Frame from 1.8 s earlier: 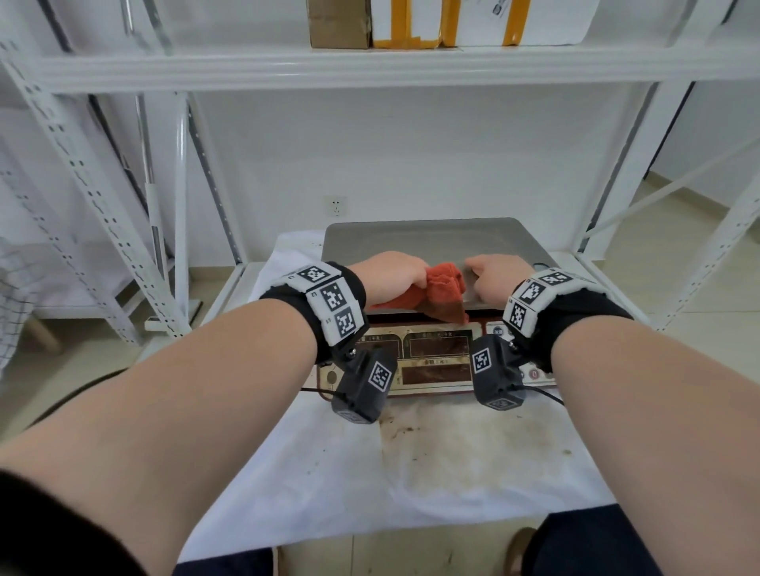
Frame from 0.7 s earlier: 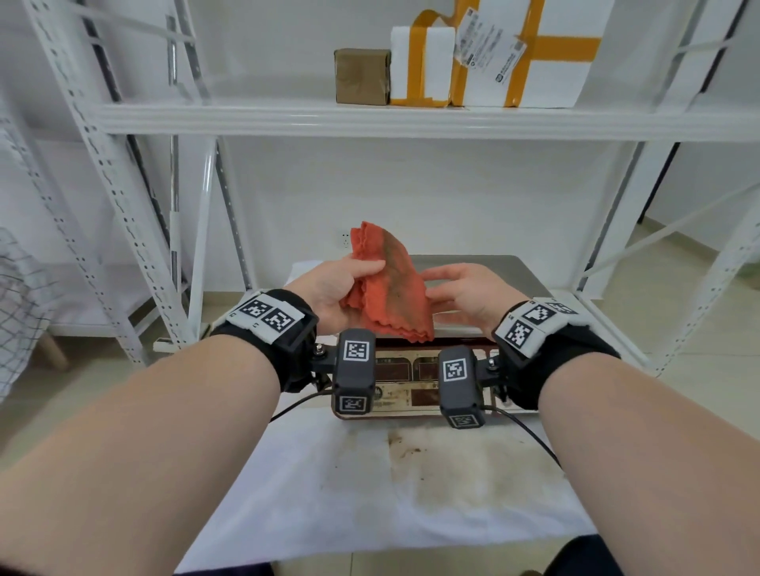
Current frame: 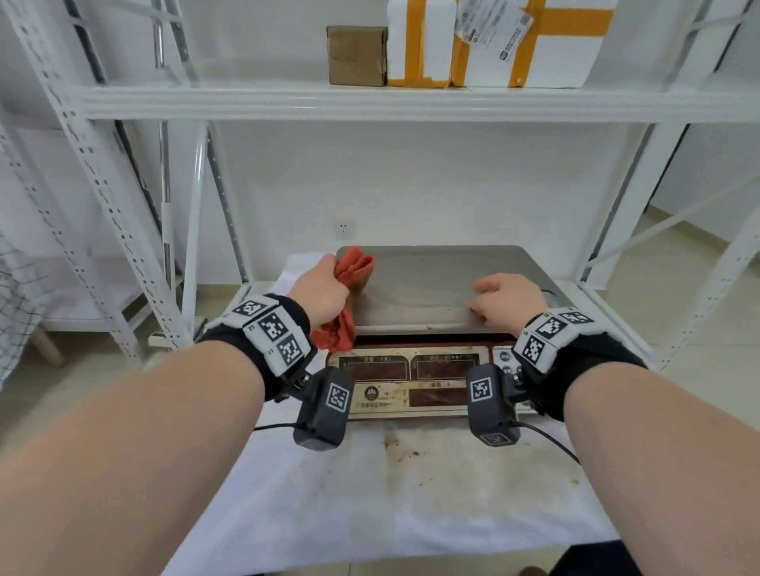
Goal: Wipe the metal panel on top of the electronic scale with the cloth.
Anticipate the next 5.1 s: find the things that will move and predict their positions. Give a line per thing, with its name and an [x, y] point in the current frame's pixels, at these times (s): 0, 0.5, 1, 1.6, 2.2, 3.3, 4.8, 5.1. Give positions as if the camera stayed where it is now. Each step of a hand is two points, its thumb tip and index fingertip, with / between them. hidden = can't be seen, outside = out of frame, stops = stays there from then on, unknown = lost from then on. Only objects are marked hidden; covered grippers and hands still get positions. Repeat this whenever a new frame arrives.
orange-red cloth: [348, 295] [429, 302] [494, 300] [578, 303] [499, 282] [398, 273] [438, 272] [456, 282]
left hand: [342, 286]/[345, 281] [423, 292]/[426, 284] [490, 290]/[490, 281] [572, 295]/[578, 276] [483, 273]/[496, 247] [400, 271]/[407, 253] [438, 269]/[445, 271] [454, 287]/[469, 283]
right hand: [473, 307]/[468, 288] [485, 317]/[473, 292] [557, 302]/[541, 279] [631, 312]/[618, 291] [544, 301]/[532, 299] [460, 261]/[452, 261] [506, 283]/[490, 273] [513, 287]/[495, 283]

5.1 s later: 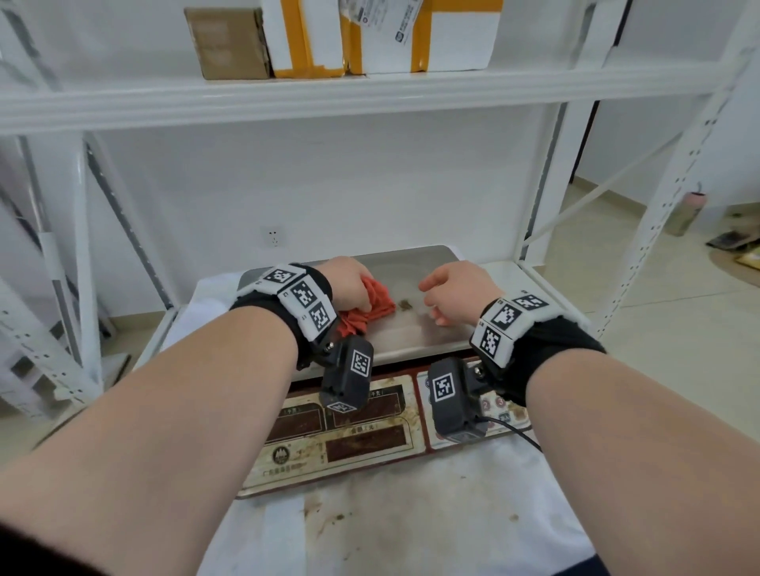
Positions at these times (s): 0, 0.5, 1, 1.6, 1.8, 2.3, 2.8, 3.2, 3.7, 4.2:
orange-red cloth: [369, 304] [361, 351] [262, 391] [170, 355] [194, 352] [234, 350] [257, 354] [309, 331] stops
left hand: [368, 309]/[383, 304] [351, 350]/[373, 347] [259, 390]/[283, 380] [169, 342]/[176, 332] [180, 329]/[187, 318] [191, 308]/[223, 321] [213, 349]/[255, 354] [261, 324]/[280, 322] [257, 305]/[265, 292] [302, 297]/[321, 288]
right hand: [433, 300]/[413, 299] [418, 320]/[399, 320] [392, 327]/[370, 323] [351, 335]/[331, 335] [324, 335]/[309, 334] [281, 319]/[268, 339] [294, 320]/[283, 325] [344, 282]/[331, 287] [359, 278]/[349, 286] [305, 290]/[316, 294]

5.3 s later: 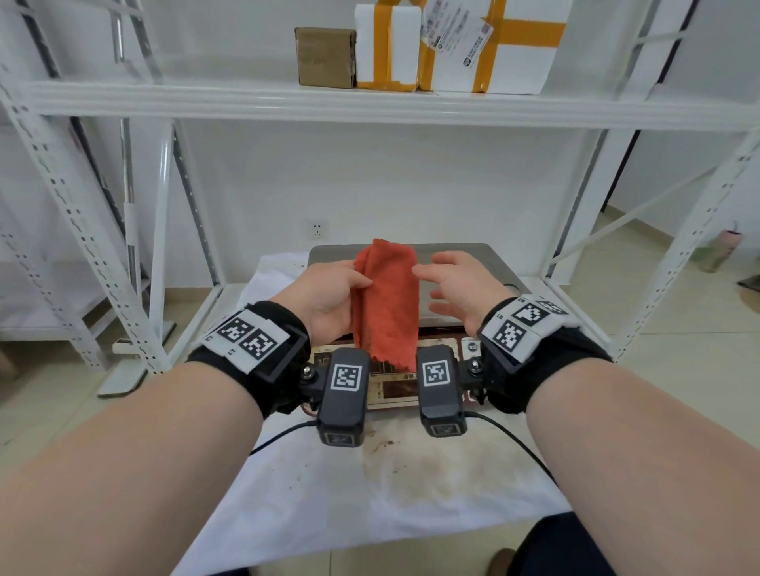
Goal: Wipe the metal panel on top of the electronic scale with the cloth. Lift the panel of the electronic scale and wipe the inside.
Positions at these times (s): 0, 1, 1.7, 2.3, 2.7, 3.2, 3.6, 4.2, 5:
orange-red cloth: [387, 302] [576, 332] [535, 301] [468, 285] [515, 294] [507, 317] [428, 325] [448, 322] [371, 325]
metal scale panel: [423, 283] [420, 278] [440, 254] [425, 239] [428, 237] [427, 246] [425, 249] [421, 252] [413, 257]
left hand: [369, 283]/[396, 268] [426, 319]/[427, 303] [418, 255]/[416, 255] [422, 230]/[423, 229] [419, 227]/[421, 228] [423, 239]/[425, 238] [420, 243]/[421, 241] [392, 253]/[415, 261] [349, 264]/[349, 255]
right hand: [409, 268]/[420, 264] [561, 308]/[570, 310] [542, 316]/[535, 325] [482, 298]/[454, 287] [525, 310]/[512, 300] [511, 321]/[510, 325] [424, 316]/[460, 331] [440, 314]/[476, 334] [355, 320]/[385, 335]

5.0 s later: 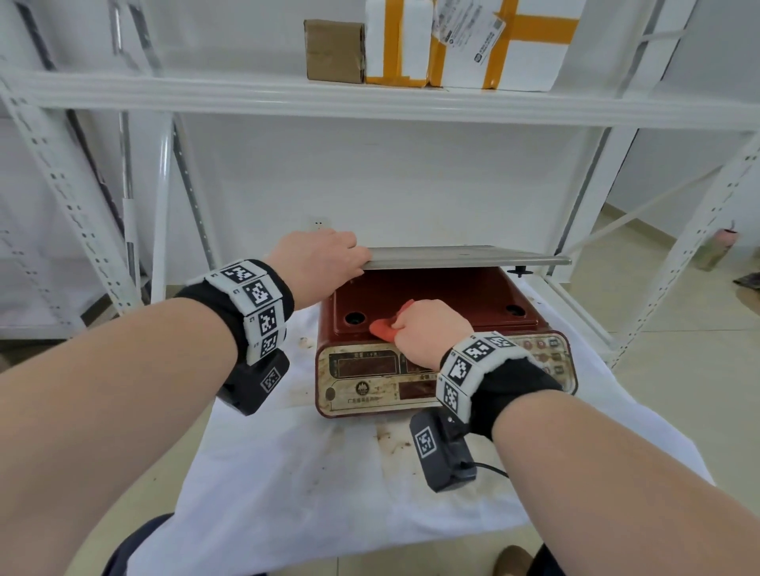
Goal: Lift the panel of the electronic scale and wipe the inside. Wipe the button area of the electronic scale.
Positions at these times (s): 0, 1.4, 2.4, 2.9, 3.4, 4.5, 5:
orange-red cloth: [386, 325] [450, 282] [331, 337] [296, 374] [331, 384] [515, 338] [510, 348]
metal scale panel: [432, 257] [447, 239] [446, 246] [446, 254] [430, 268] [422, 281] [423, 282]
left hand: [366, 263]/[366, 254] [331, 231]/[365, 217] [340, 238]/[367, 232] [343, 249]/[371, 241] [348, 282]/[367, 278] [409, 323]/[401, 308] [423, 315]/[400, 313]
right hand: [371, 321]/[399, 335] [453, 290]/[445, 289] [305, 339]/[309, 338] [295, 371]/[293, 374] [338, 378]/[317, 383] [525, 348]/[505, 333] [502, 342]/[488, 350]

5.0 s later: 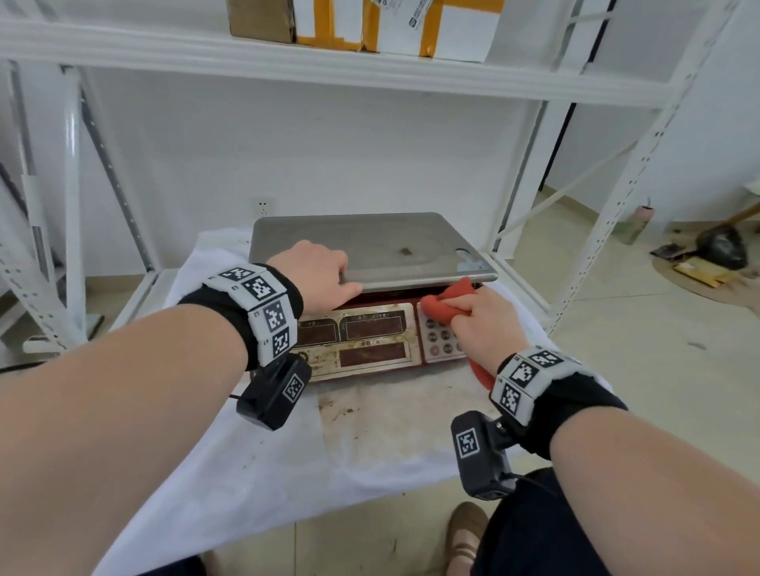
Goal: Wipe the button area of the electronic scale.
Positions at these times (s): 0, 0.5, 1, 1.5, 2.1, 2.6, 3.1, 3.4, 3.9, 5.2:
orange-red cloth: [446, 308] [506, 317] [493, 308] [495, 308] [494, 310] [485, 319] [488, 316] [494, 312] [503, 332] [492, 354]
left hand: [361, 280]/[338, 281] [398, 264]/[402, 267] [417, 285]/[407, 275] [413, 280]/[405, 277] [412, 281]/[407, 275] [413, 283]/[406, 275] [413, 285]/[407, 276] [412, 287]/[406, 277] [411, 292]/[406, 278] [411, 296]/[408, 276]
right hand: [439, 302]/[426, 312] [512, 312]/[499, 292] [498, 315]/[487, 285] [501, 322]/[492, 287] [504, 329]/[490, 289] [496, 339]/[482, 302] [496, 317]/[485, 302] [499, 300]/[491, 285] [508, 319]/[501, 305] [506, 327]/[510, 328]

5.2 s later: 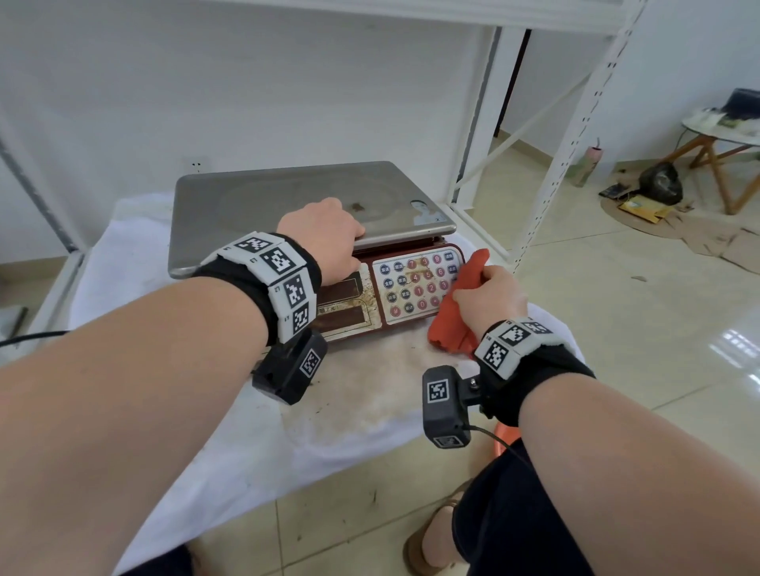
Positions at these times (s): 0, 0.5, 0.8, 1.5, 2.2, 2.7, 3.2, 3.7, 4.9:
orange-red cloth: [455, 309] [451, 312] [450, 303] [443, 280] [433, 266] [423, 259] [398, 252] [409, 249] [384, 277]
left hand: [365, 256]/[360, 234] [366, 254]/[361, 232] [364, 252]/[359, 232] [363, 255]/[360, 231] [365, 242]/[361, 231] [363, 236]/[361, 230] [364, 235]/[362, 232] [363, 237]/[364, 232] [345, 236]/[363, 233]
right hand: [467, 280]/[471, 280] [468, 280]/[476, 277] [463, 284]/[466, 270] [447, 289]/[442, 259] [440, 280]/[428, 254] [431, 277]/[417, 253] [404, 272]/[391, 250] [414, 268]/[395, 248] [398, 291]/[380, 290]

